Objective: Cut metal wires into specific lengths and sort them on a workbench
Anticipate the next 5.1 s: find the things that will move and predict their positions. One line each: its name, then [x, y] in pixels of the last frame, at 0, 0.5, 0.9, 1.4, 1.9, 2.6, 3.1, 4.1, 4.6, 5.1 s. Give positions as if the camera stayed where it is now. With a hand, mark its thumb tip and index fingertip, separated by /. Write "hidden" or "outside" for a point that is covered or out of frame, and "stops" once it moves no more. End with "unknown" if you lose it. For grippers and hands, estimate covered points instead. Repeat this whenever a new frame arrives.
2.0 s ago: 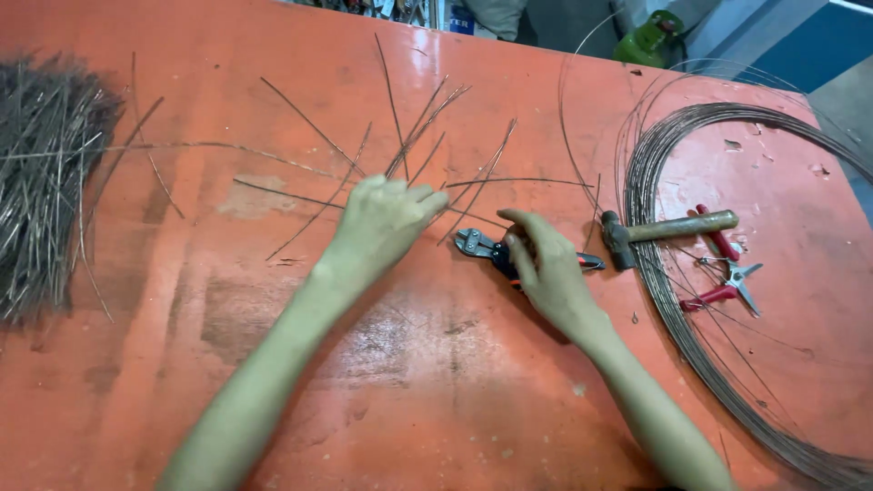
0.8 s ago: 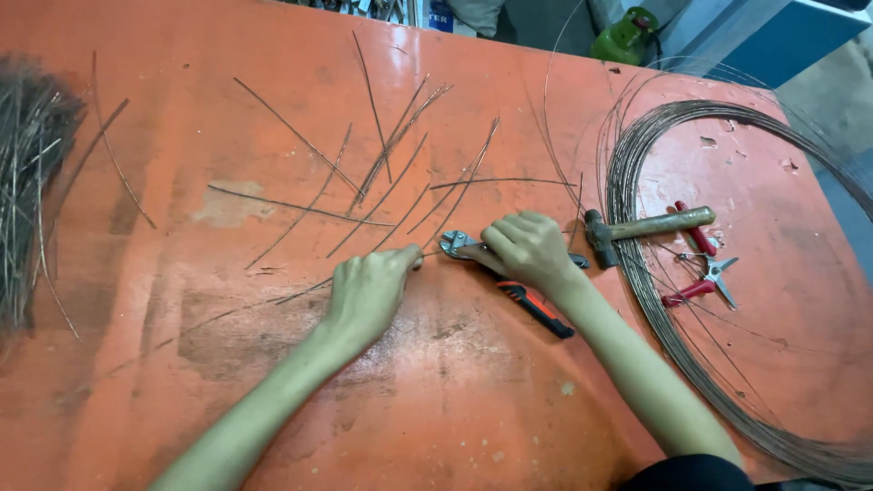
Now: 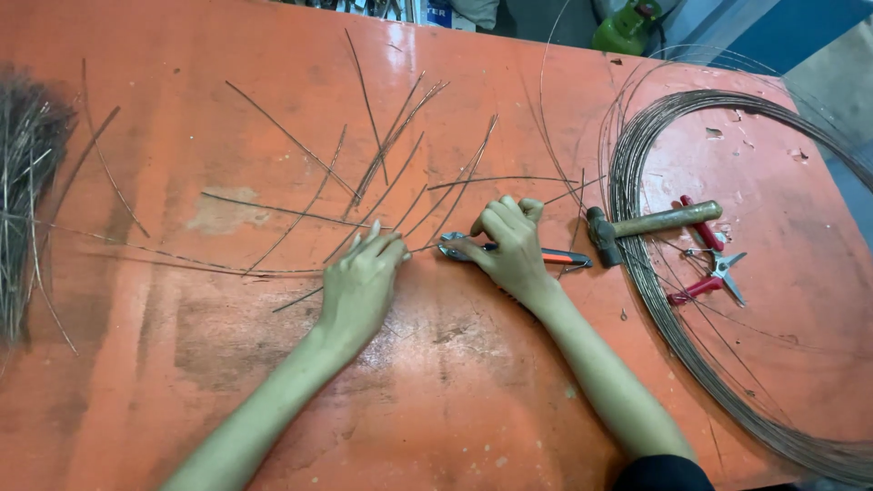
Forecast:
long thin metal wire: [314, 271] [302, 269] [293, 240] [296, 266] [309, 260] [282, 285] [283, 281] [278, 292] [272, 295] [269, 292]
left hand: [406, 257]/[406, 257] [400, 246]/[391, 249] [353, 233]/[332, 250] [348, 255]/[346, 262] [329, 262]/[319, 274] [326, 259]/[321, 232] [325, 266]/[322, 247] [333, 279]/[348, 259] [365, 259]/[349, 262] [378, 250]/[351, 250]
right hand: [444, 237]/[479, 235] [455, 227]/[483, 227] [467, 218]/[495, 217] [468, 217]/[492, 217] [458, 234]/[487, 217] [412, 228]/[454, 165] [399, 235]/[448, 160] [402, 240]/[446, 163] [402, 245]/[442, 166] [401, 244]/[441, 167]

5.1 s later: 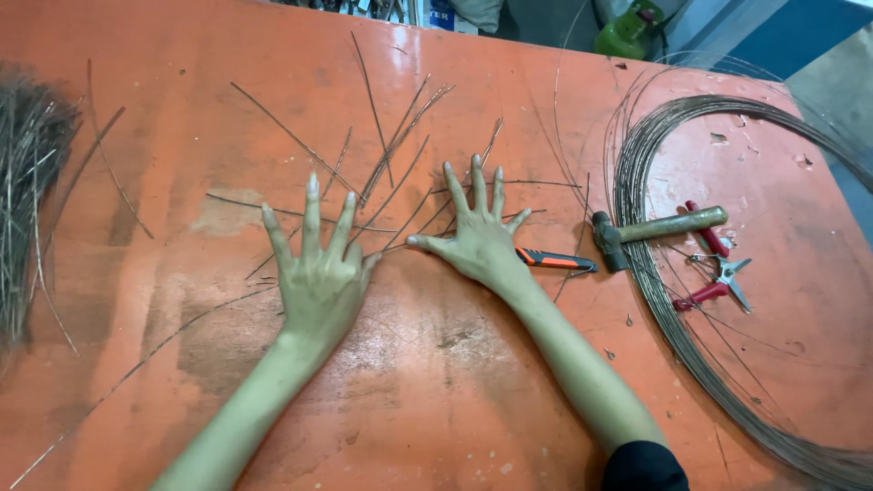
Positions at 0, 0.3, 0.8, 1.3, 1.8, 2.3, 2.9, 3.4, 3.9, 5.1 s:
orange and black bolt cutters: [522, 262] [522, 262] [522, 262] [522, 262] [522, 262] [507, 276] [523, 289] [474, 251] [441, 320] [441, 312]
long thin metal wire: [273, 288] [263, 289] [262, 278] [250, 277] [255, 281] [245, 280] [246, 271] [251, 263] stops
left hand: [382, 246]/[354, 247] [382, 247]/[356, 240] [377, 244]/[347, 239] [378, 241]/[343, 237] [373, 241]/[345, 238] [371, 239]/[345, 236] [376, 233]/[353, 222] [381, 231]/[355, 224] [382, 229]/[361, 224] [389, 230]/[368, 224]
right hand: [405, 241]/[444, 165] [406, 242]/[444, 165] [405, 238]/[446, 164] [405, 236]/[444, 164] [408, 235]/[446, 166] [539, 334]/[556, 249] [554, 322]/[539, 285] [512, 301]/[486, 245] [456, 364]/[449, 351] [450, 356]/[436, 339]

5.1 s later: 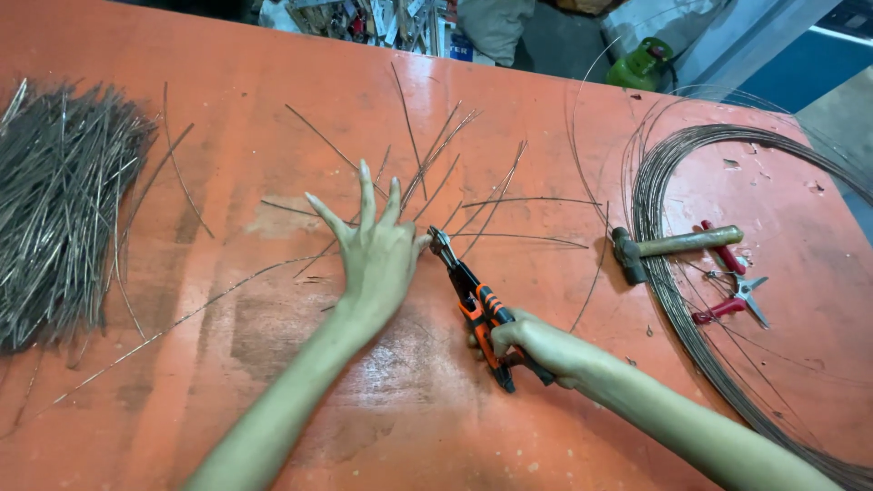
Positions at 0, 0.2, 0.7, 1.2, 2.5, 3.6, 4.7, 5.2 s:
orange and black bolt cutters: [482, 304] [480, 303] [474, 304] [471, 303] [500, 285] [505, 295] stops
long thin metal wire: [307, 259] [305, 258] [311, 259] [312, 252] [201, 288] [265, 325] [366, 229] [398, 231]
left hand: [429, 235]/[410, 230] [429, 236]/[411, 231] [426, 239]/[413, 235] [418, 239]/[407, 233] [378, 243]/[367, 238] [509, 277]/[500, 264] [565, 292]/[564, 280] [569, 297]/[571, 287]
right hand: [485, 351]/[469, 337] [484, 348]/[468, 337] [469, 347]/[462, 321] [463, 346]/[446, 338] [494, 325]/[492, 316] [508, 275]/[512, 269] [577, 283]/[578, 284] [656, 254]/[652, 227]

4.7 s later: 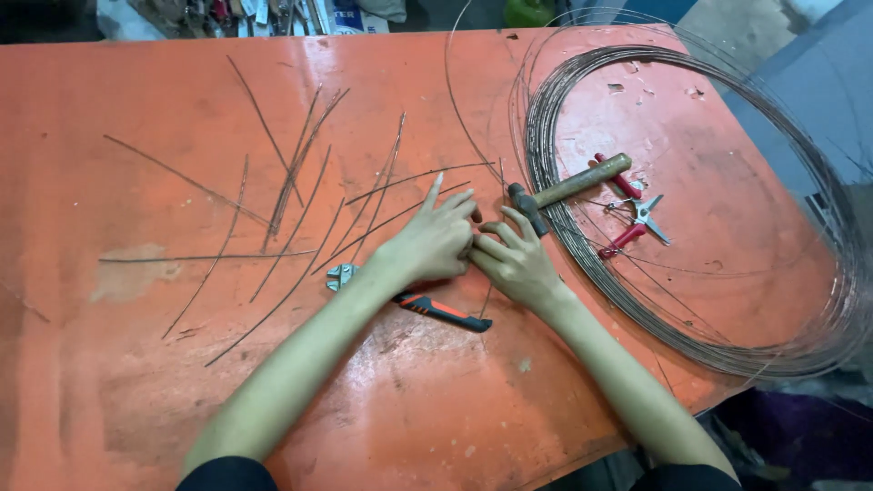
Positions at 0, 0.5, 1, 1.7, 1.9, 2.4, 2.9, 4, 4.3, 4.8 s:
wooden-handled hammer: [566, 188] [563, 180] [566, 183] [593, 194] [618, 194] [598, 163] [574, 145] [588, 177] stops
long thin metal wire: [225, 256] [264, 249] [274, 244] [285, 249] [289, 248] [288, 248] [284, 247] [287, 248] [288, 250] [347, 332]
left hand: [462, 262]/[460, 250] [468, 266]/[469, 255] [501, 244]/[501, 195] [490, 233]/[481, 192] [491, 232]/[480, 194] [488, 233]/[479, 196] [485, 232]/[481, 196] [484, 229]/[480, 199] [453, 203]/[468, 180] [404, 169]/[416, 158]
right hand: [466, 252]/[470, 253] [542, 200]/[533, 173] [509, 217]/[525, 193] [519, 220]/[543, 199] [534, 207]/[565, 190] [524, 201]/[541, 170] [503, 189]/[513, 144] [509, 185]/[548, 130] [462, 256]/[467, 242] [397, 312]/[405, 297]

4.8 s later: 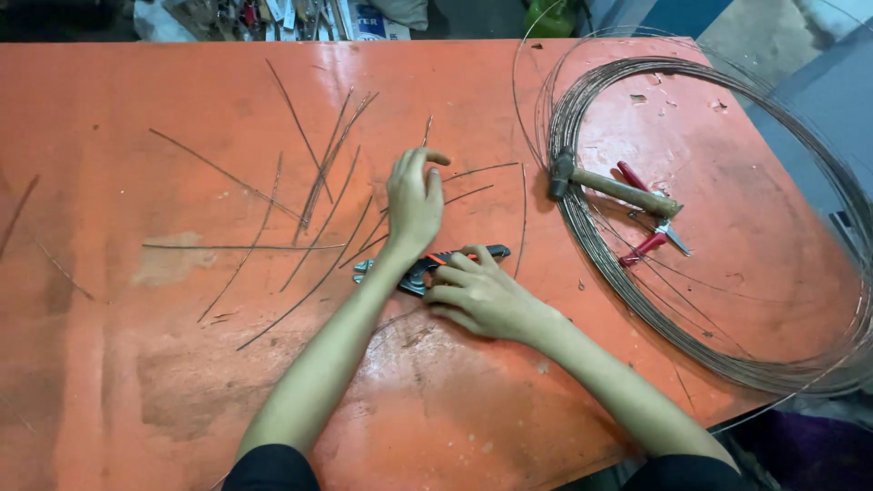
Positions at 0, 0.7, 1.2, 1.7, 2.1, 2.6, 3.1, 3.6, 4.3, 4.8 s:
long thin metal wire: [375, 330] outside [120, 478] [132, 416] [117, 425] [125, 435] [136, 470] [165, 429] outside [199, 446]
left hand: [434, 174]/[446, 164] [349, 308]/[345, 280] [317, 287]/[331, 273] [325, 282]/[321, 277] [301, 254]/[286, 249] [322, 276]/[323, 267] [293, 343]/[312, 323] [305, 313]/[328, 286] [219, 332]/[246, 324] [358, 294]/[385, 285]
right hand: [424, 313]/[432, 299] [411, 281]/[383, 273] [404, 258]/[381, 246] [389, 269]/[377, 261] [347, 241]/[325, 230] [336, 268]/[349, 257] [329, 315]/[321, 314] [365, 282]/[352, 278] [321, 247]/[293, 250] [445, 252]/[431, 244]

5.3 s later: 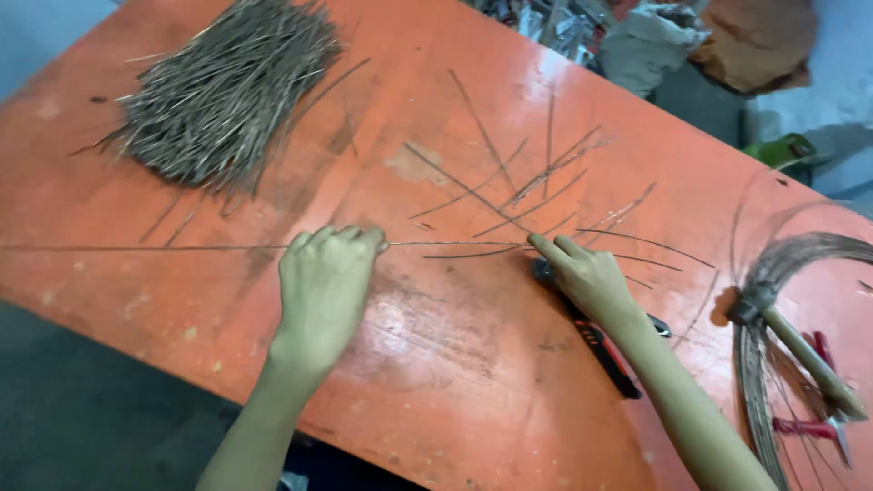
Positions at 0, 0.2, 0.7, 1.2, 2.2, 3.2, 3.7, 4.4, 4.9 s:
long thin metal wire: [273, 247] [245, 255] [198, 274] [181, 173] [178, 309] [275, 125] [477, 113] [441, 180] [442, 200]
left hand: [359, 248]/[377, 254] [318, 250]/[337, 261] [254, 264]/[250, 277] [273, 191]/[301, 197] [106, 336]/[119, 345] [344, 146]/[374, 164] [600, 169]/[579, 157] [581, 227]/[566, 241] [564, 239]/[569, 236]
right hand: [557, 259]/[534, 239] [523, 263]/[492, 240] [404, 237]/[374, 233] [477, 207]/[441, 193] [306, 284]/[291, 263] [596, 107]/[584, 86] [664, 217]/[646, 188] [660, 257]/[636, 246] [653, 260]/[620, 247]

